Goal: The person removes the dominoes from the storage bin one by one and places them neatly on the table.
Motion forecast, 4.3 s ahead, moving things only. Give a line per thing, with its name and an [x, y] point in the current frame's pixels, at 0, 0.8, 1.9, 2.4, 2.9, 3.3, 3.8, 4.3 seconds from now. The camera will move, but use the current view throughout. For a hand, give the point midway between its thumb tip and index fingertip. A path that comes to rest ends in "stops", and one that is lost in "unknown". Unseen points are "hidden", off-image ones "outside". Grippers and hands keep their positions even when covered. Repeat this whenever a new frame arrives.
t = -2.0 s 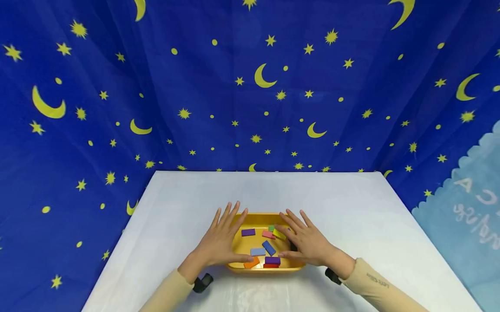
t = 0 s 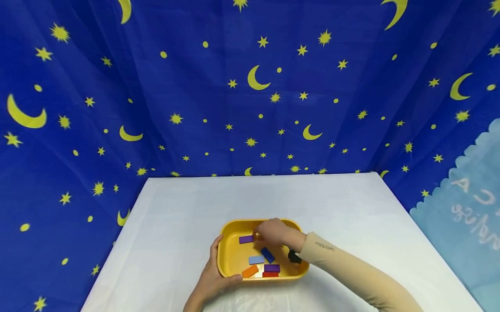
purple domino: [246, 239] [245, 240] [243, 244] [248, 237] [266, 224] [289, 210] [309, 220] [312, 231]
right hand: [253, 243] [248, 242] [246, 246] [250, 239] [268, 224] [292, 211] [313, 220] [315, 230]

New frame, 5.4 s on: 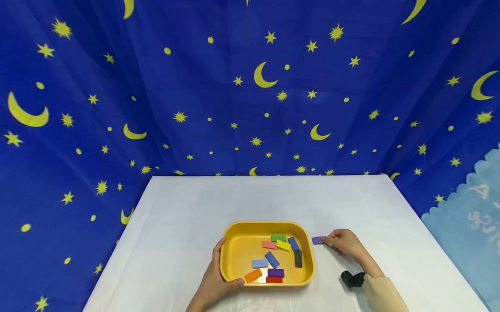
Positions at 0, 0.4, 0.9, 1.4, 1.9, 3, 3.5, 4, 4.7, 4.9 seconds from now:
light blue domino: [260, 263] [260, 263] [260, 263] [260, 263] [260, 263] [260, 263] [260, 263] [256, 263] [249, 263] [249, 263]
right hand: [324, 242] [324, 242] [324, 242] [324, 242] [324, 241] [279, 223] [265, 251] [260, 256] [254, 259] [255, 262]

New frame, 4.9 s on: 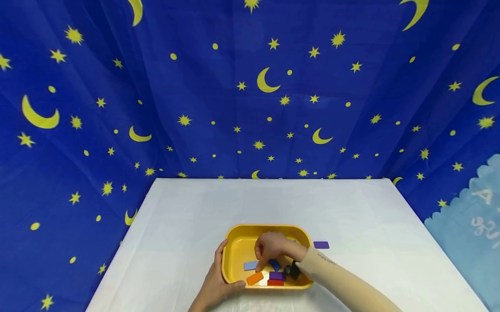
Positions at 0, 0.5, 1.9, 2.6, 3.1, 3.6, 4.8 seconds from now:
light blue domino: [251, 265] [251, 265] [252, 254] [261, 238] [274, 229] [293, 224] [342, 242]
right hand: [256, 265] [256, 266] [256, 256] [265, 242] [280, 235] [298, 227] [350, 245]

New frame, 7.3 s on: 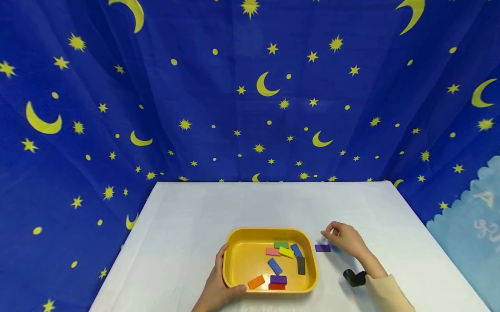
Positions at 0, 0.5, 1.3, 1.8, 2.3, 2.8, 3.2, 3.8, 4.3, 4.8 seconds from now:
orange domino: [256, 282] [256, 282] [256, 282] [256, 282] [252, 281] [251, 281] [250, 269] stops
right hand: [323, 235] [288, 229] [265, 259] [266, 282] [258, 282] [249, 278] [250, 268] [256, 269] stops

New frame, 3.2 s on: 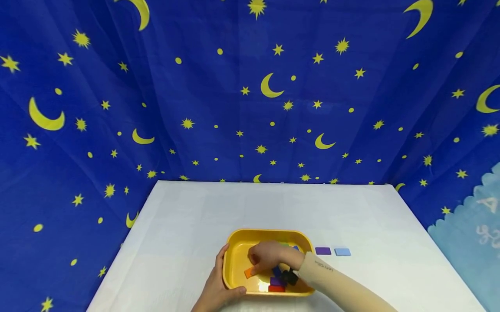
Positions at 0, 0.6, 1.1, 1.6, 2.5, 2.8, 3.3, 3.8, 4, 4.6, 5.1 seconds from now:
orange domino: [251, 271] [253, 269] [252, 269] [251, 270] [253, 260] [260, 251] [300, 225] [338, 231] [350, 234] [362, 249] [361, 249]
right hand: [251, 270] [256, 270] [256, 271] [256, 272] [257, 263] [264, 251] [304, 228] [341, 232] [354, 236] [367, 251] [367, 251]

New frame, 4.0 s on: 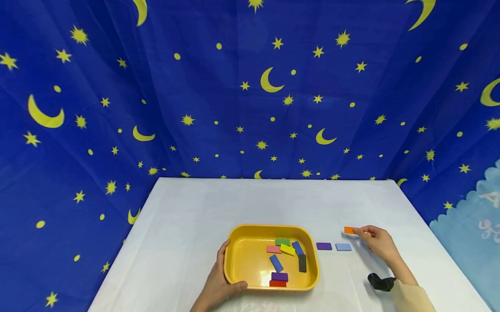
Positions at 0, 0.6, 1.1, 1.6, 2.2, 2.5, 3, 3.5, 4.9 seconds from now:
orange domino: [351, 230] [362, 244] stops
blue domino: [276, 263] [276, 263] [276, 263] [276, 263] [276, 263] [276, 263] [276, 263] [276, 263] [258, 262]
right hand: [354, 232] [368, 247] [369, 247] [368, 248] [368, 246] [362, 234] [301, 234] [277, 255] [256, 257]

